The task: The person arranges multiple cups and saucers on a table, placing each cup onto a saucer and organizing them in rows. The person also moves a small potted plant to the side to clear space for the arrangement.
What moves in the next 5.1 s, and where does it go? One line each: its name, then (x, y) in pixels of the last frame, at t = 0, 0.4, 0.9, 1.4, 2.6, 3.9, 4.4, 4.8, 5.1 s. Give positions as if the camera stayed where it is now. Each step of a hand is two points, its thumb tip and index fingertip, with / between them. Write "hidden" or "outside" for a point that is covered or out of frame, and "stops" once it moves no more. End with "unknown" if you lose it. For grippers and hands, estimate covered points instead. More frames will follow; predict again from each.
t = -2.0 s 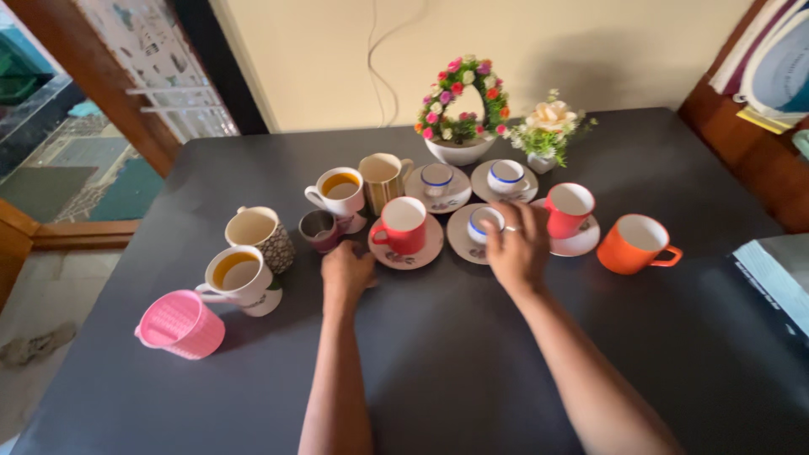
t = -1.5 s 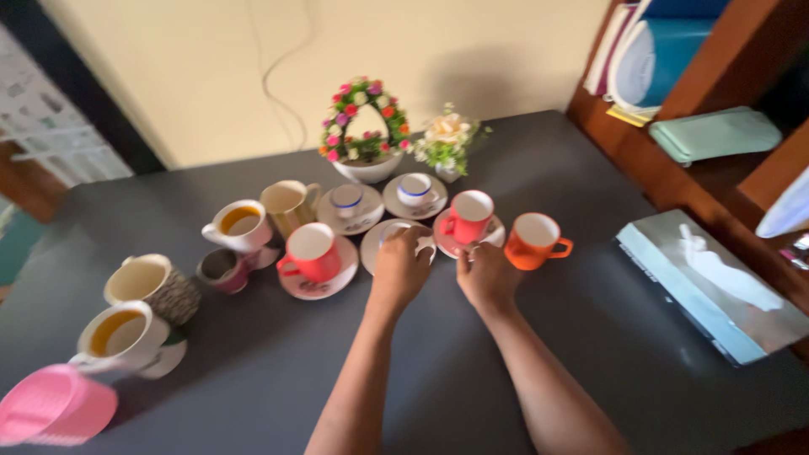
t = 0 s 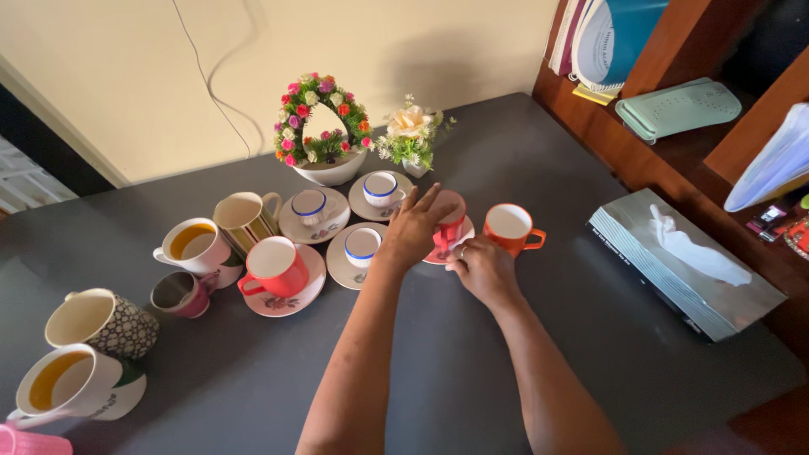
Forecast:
orange mug: (508, 229) (508, 229) (508, 229) (508, 229) (496, 224) (367, 304) (376, 297) stops
small pink steel cup: (181, 294) (181, 294) (181, 294) (181, 294) (181, 294) (167, 311) (171, 327) (203, 323) (263, 334)
left hand: (434, 230)/(453, 205) (455, 233)/(437, 224) (444, 232)/(440, 213) (442, 235)/(432, 212) (426, 274)/(430, 258) (190, 308)/(174, 326) (179, 317)/(145, 325) (192, 320)/(178, 313) (253, 324)/(245, 312)
right hand: (450, 259)/(451, 260) (436, 263)/(440, 260) (475, 243)/(473, 243) (469, 247)/(471, 242) (478, 234)/(518, 208) (357, 329)/(360, 276) (365, 321)/(374, 266) stops

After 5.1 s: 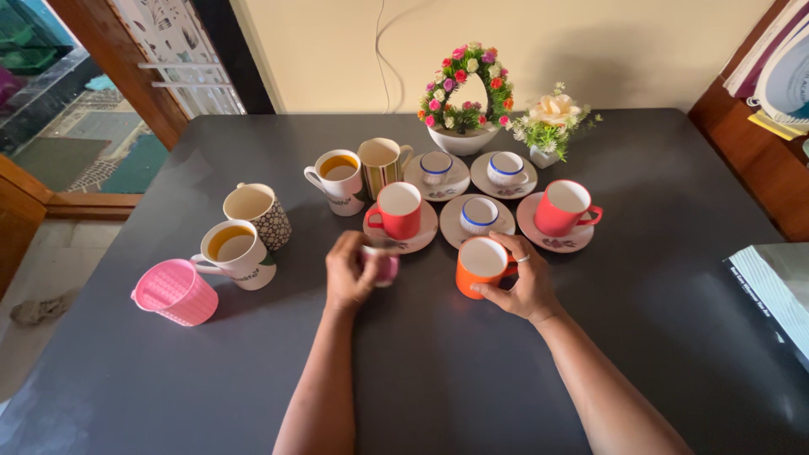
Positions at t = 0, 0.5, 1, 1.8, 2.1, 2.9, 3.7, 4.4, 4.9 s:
small pink steel cup: (380, 265) (421, 266) stops
white and green mug with yellow interior: (238, 254) (238, 254) (236, 251) (318, 247) (307, 243) (329, 247) (349, 253) (345, 251) (324, 248)
white lettered mug with yellow interior: (339, 181) (339, 181) (339, 181) (339, 181) (339, 181) (339, 181) (388, 146) (395, 136) (395, 139)
green striped mug: (380, 166) (380, 166) (380, 166) (380, 166) (390, 173) (288, 187) (272, 183) stops
left hand: (378, 253)/(372, 242) (418, 268)/(405, 256) (270, 241)/(253, 243) (364, 171)/(364, 160) (400, 175)/(399, 162) (289, 172)/(281, 163) (390, 149)/(395, 118) (395, 144)/(389, 121) (307, 231)/(303, 235)
right hand: (474, 286)/(493, 236) (474, 284)/(488, 234) (435, 309)/(427, 295) (314, 271)/(336, 228) (329, 268)/(334, 251) (319, 273)/(338, 238) (323, 271)/(344, 239) (323, 273)/(345, 240) (346, 264)/(360, 232)

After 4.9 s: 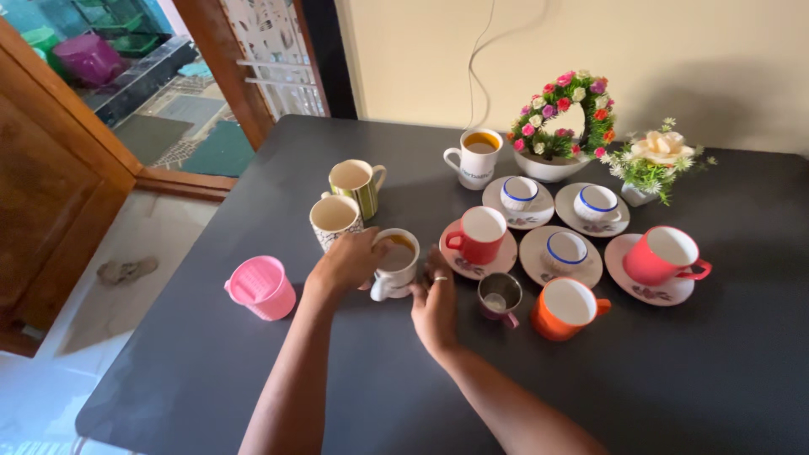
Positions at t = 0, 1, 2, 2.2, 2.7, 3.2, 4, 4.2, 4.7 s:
white and green mug with yellow interior: (396, 262) (381, 287) (731, 222) (710, 217) (701, 214) (703, 205) stops
black and white patterned mug: (336, 221) (336, 221) (336, 221) (336, 221) (336, 221) (336, 221) (336, 231) (347, 228) (362, 235)
left hand: (386, 245)/(379, 247) (344, 272)/(366, 259) (665, 371)/(667, 345) (662, 364)/(664, 338) (658, 359)/(660, 335) (664, 367)/(660, 334) (359, 257)/(300, 230) (350, 266)/(307, 237) (356, 257)/(323, 211)
right hand: (414, 281)/(434, 252) (403, 302)/(400, 291) (761, 233)/(761, 231) (742, 225)/(737, 225) (734, 220)/(729, 217) (760, 275)/(777, 274) (415, 320)/(410, 307) (410, 291)/(408, 266) (408, 289)/(418, 256)

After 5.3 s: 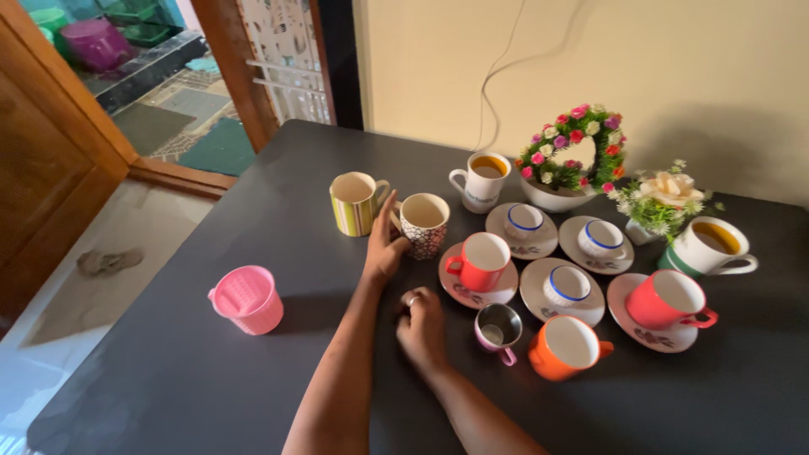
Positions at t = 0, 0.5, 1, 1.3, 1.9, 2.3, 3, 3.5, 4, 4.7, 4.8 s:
white lettered mug with yellow interior: (484, 182) (484, 182) (484, 182) (484, 182) (484, 182) (478, 177) (494, 109) (497, 128) (438, 203) (441, 198) (440, 196)
black and white patterned mug: (423, 225) (439, 214) (439, 216) (439, 216) (439, 216) (441, 206) (466, 184) (484, 187) (480, 175) stops
left hand: (405, 246)/(393, 192) (422, 239)/(402, 185) (395, 230)/(385, 203) (377, 213)/(339, 186) (409, 235)/(403, 204) (439, 244)/(446, 235) (445, 215)/(453, 204) (447, 211)/(458, 210) (402, 203)/(414, 204) (422, 226)/(418, 205) (422, 227)/(418, 207)
right hand: (409, 314)/(404, 305) (414, 310)/(407, 304) (418, 311)/(411, 306) (416, 311)/(407, 308) (446, 195)/(450, 191) (481, 187)/(485, 177) (503, 106)/(510, 96) (505, 123)/(511, 114) (433, 201)/(441, 195) (438, 204)/(439, 203) (437, 203)/(439, 203)

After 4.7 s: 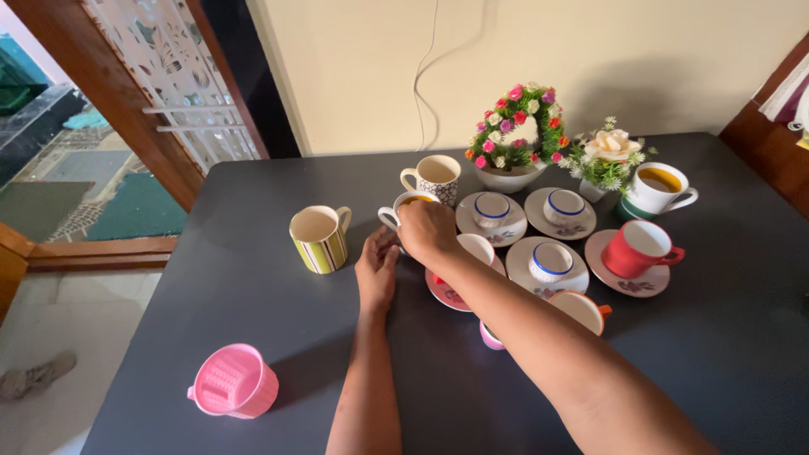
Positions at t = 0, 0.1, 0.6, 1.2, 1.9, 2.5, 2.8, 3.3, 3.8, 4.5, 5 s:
white and green mug with yellow interior: (654, 191) (654, 191) (654, 191) (654, 191) (654, 191) (654, 191) (654, 191) (642, 202) (651, 204) (804, 263) (804, 263)
green striped mug: (319, 239) (319, 239) (319, 239) (319, 239) (307, 246) (509, 235) (663, 294) (706, 327) (698, 320) (703, 321) (723, 296)
left hand: (394, 247)/(384, 227) (394, 249)/(385, 228) (395, 251)/(394, 239) (388, 256)/(392, 246) (356, 258)/(352, 255) (457, 275)/(466, 240) (683, 349)/(653, 255) (721, 366)/(696, 288) (714, 358)/(688, 288) (721, 359)/(676, 281) (714, 349)/(651, 272)
right hand: (405, 222)/(406, 221) (405, 220)/(406, 220) (398, 227)/(405, 221) (395, 212)/(410, 203) (295, 266)/(290, 214) (508, 264)/(515, 183) (677, 334)/(649, 230) (670, 214)/(669, 181) (668, 215)/(669, 202) (738, 350)/(720, 274) (738, 332)/(727, 296)

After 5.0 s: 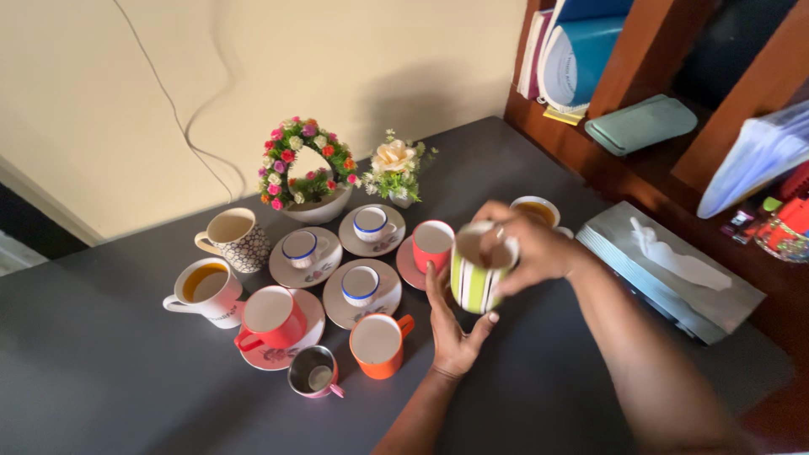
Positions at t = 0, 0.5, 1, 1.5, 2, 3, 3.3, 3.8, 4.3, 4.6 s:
white and green mug with yellow interior: (536, 214) (536, 214) (536, 214) (532, 223) (495, 210) (481, 212) (492, 229) stops
green striped mug: (480, 267) (447, 176) (441, 187) stops
left hand: (493, 313)/(429, 261) (462, 305)/(445, 278) (460, 304)/(446, 279) (459, 304)/(446, 285) (458, 306)/(445, 286) (458, 306)/(444, 284) (456, 306)/(442, 283) (470, 326)/(470, 307) (328, 389)/(308, 350) (332, 380)/(291, 338)
right hand: (501, 294)/(486, 264) (440, 185)/(457, 147) (436, 200)/(451, 164) (529, 241)/(559, 207) (498, 218)/(502, 201) (514, 200)/(509, 200) (523, 215)/(518, 218) (548, 228)/(555, 228) (380, 366)/(386, 303) (370, 371)/(376, 313)

